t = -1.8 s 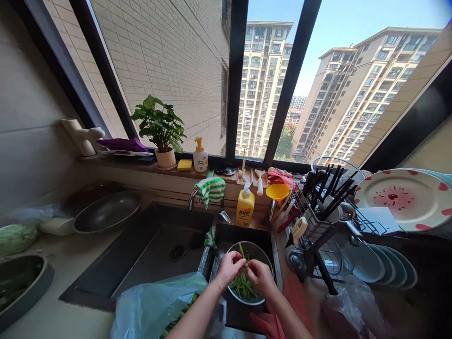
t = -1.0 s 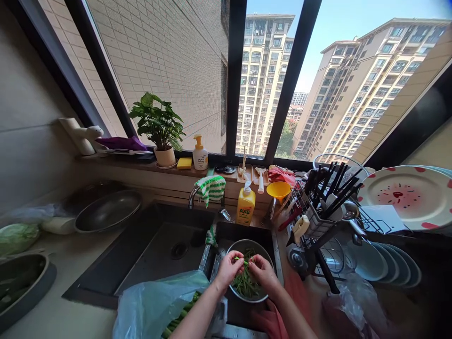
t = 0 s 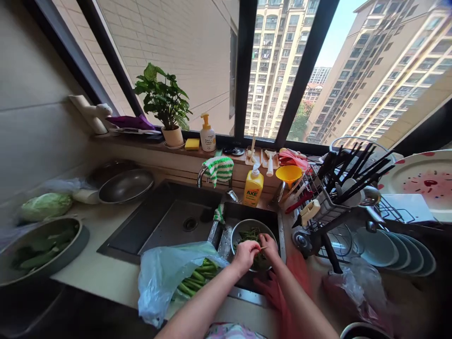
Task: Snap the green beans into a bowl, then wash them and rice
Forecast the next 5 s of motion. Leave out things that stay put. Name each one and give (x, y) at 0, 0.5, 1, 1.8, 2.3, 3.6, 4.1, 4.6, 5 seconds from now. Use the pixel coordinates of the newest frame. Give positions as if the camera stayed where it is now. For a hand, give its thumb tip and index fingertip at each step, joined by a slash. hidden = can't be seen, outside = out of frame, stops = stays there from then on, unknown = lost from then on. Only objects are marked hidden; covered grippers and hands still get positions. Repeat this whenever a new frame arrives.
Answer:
translucent plastic bag of green stalks: (178, 273) (178, 273) (170, 285) (176, 277) stops
long green vegetable stalk: hidden hidden hidden (225, 303) (226, 309) (236, 245) (241, 233) (238, 230) (242, 233)
left hand: (259, 249)/(265, 250) (236, 286)/(243, 281) (182, 310)/(190, 296) (220, 302)/(219, 296) (241, 312)/(242, 312) (250, 263)/(245, 267) (257, 250)/(253, 254) (252, 239)/(250, 241) (251, 237)/(247, 242)
right hand: (262, 233)/(259, 234) (258, 244)/(257, 240) (213, 291)/(211, 291) (244, 310)/(244, 315) (250, 321)/(250, 336) (249, 273)/(245, 276) (260, 250)/(256, 255) (262, 244)/(259, 250) (252, 249)/(249, 251)

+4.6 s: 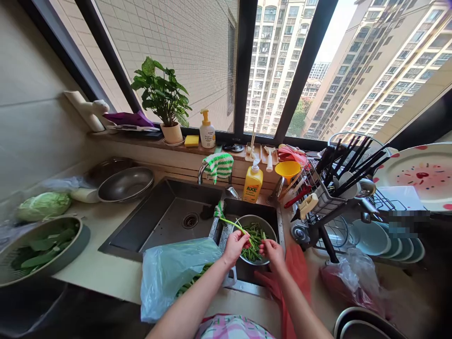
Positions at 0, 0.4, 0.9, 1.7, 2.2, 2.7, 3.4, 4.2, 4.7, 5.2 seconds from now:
translucent plastic bag of green stalks: (177, 273) (177, 273) (177, 273) (177, 273) (177, 273) (177, 273) (188, 270) (177, 274) stops
long green vegetable stalk: (237, 226) (241, 229) (244, 236) (247, 241) (252, 243) hidden hidden hidden hidden hidden
bunch of long green stalks: hidden hidden hidden hidden hidden hidden hidden (224, 279) (243, 282) (251, 274)
left hand: (251, 234)/(249, 236) (249, 232)/(246, 238) (253, 238)/(252, 243) (249, 240)/(247, 244) (253, 243)/(252, 245) (252, 240)/(253, 232) (179, 308)/(189, 303) (212, 288)/(214, 287) (254, 258)/(252, 260) (255, 235)/(255, 238)
right hand: (260, 238)/(258, 244) (251, 243)/(248, 246) (256, 234)/(254, 243) (254, 240)/(257, 249) (251, 245)/(253, 250) unknown

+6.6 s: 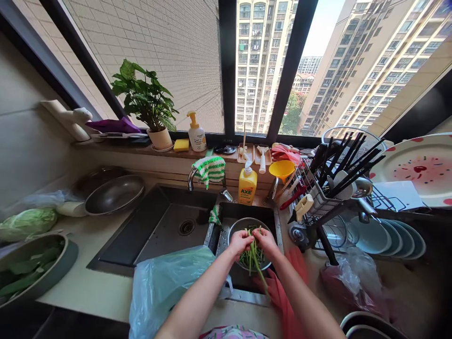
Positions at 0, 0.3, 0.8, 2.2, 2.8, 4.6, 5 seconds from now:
bunch of long green stalks: (255, 259) (259, 266) (248, 258) (249, 241) (248, 238) (253, 244) hidden
left hand: (257, 238)/(250, 241) (257, 236)/(254, 240) (258, 242)/(251, 242) (253, 234)/(250, 239) (248, 230)/(244, 232) (256, 242)/(254, 231) (231, 244)/(235, 239)
right hand: (252, 232)/(254, 235) (256, 234)/(257, 236) (253, 233)/(255, 237) (248, 238)/(251, 241) (249, 238)/(251, 243) (253, 245)/(252, 241) (235, 278)/(234, 278)

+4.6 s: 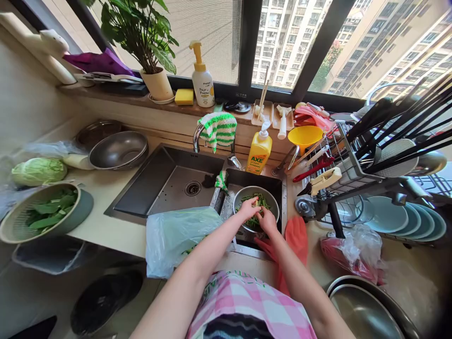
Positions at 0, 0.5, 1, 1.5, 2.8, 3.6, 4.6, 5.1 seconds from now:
translucent plastic bag of green stalks: (182, 237) (182, 237) (182, 237) (188, 238) (184, 239) (178, 249) stops
short green stalk pieces: hidden hidden hidden hidden hidden (201, 253) (211, 245) (185, 283)
left hand: (262, 209)/(261, 200) (238, 210)/(242, 205) (178, 256)/(187, 238) (190, 252)/(194, 254) (186, 269)/(184, 272) (206, 257)/(206, 253) (217, 251)/(216, 248) (186, 296)/(188, 293)
right hand: (258, 212)/(257, 208) (239, 237)/(238, 236) unknown

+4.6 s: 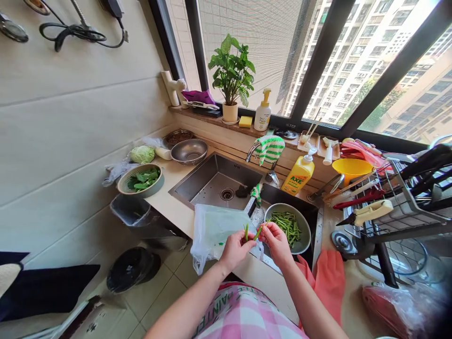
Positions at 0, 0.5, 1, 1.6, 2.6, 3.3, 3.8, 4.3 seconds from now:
translucent plastic bag of green stalks: (219, 232) (219, 232) (219, 232) (219, 232) (228, 225) (224, 227) stops
short green stalk pieces: (251, 234) (224, 259) (209, 221) (274, 232) hidden hidden hidden hidden
bunch of green stalks: hidden hidden hidden hidden hidden hidden (237, 232) (246, 243)
left hand: (255, 242)/(254, 240) (228, 266)/(225, 267) (217, 228)/(219, 229) (281, 231)/(276, 235) (223, 233)/(227, 231) (213, 222)/(214, 227) (233, 232)/(238, 227) (228, 238)/(230, 233)
right hand: (264, 228)/(263, 230) (234, 255)/(238, 258) (233, 229)/(233, 233) (279, 240)/(275, 243) (242, 246)/(235, 246) (233, 240)/(231, 242) (240, 230)/(243, 233) (268, 247)/(266, 246)

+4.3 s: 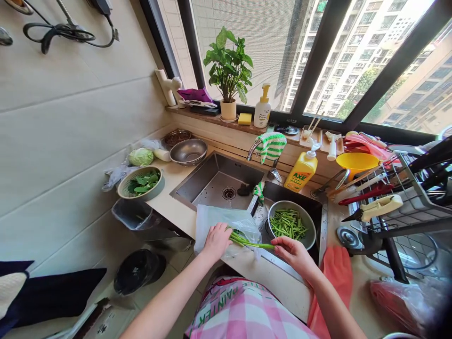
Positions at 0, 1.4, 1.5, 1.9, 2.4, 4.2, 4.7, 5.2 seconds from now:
bunch of green stalks: (251, 244) (265, 243) (270, 242) (286, 226) (287, 237) (286, 226) (295, 225) (288, 228)
left hand: (232, 240)/(234, 235) (265, 254)/(268, 251) (272, 252)/(273, 250) (295, 233)/(291, 230) (301, 226)/(294, 228) (296, 215)/(293, 219) (297, 227)/(293, 227) (298, 222)/(292, 221)
right hand: (274, 248)/(271, 246) (284, 247)/(283, 245) (292, 240)/(288, 242) (296, 223)/(295, 220) (296, 218)/(301, 226) (298, 215)/(296, 221) (298, 218)/(300, 224) (298, 220)/(296, 225)

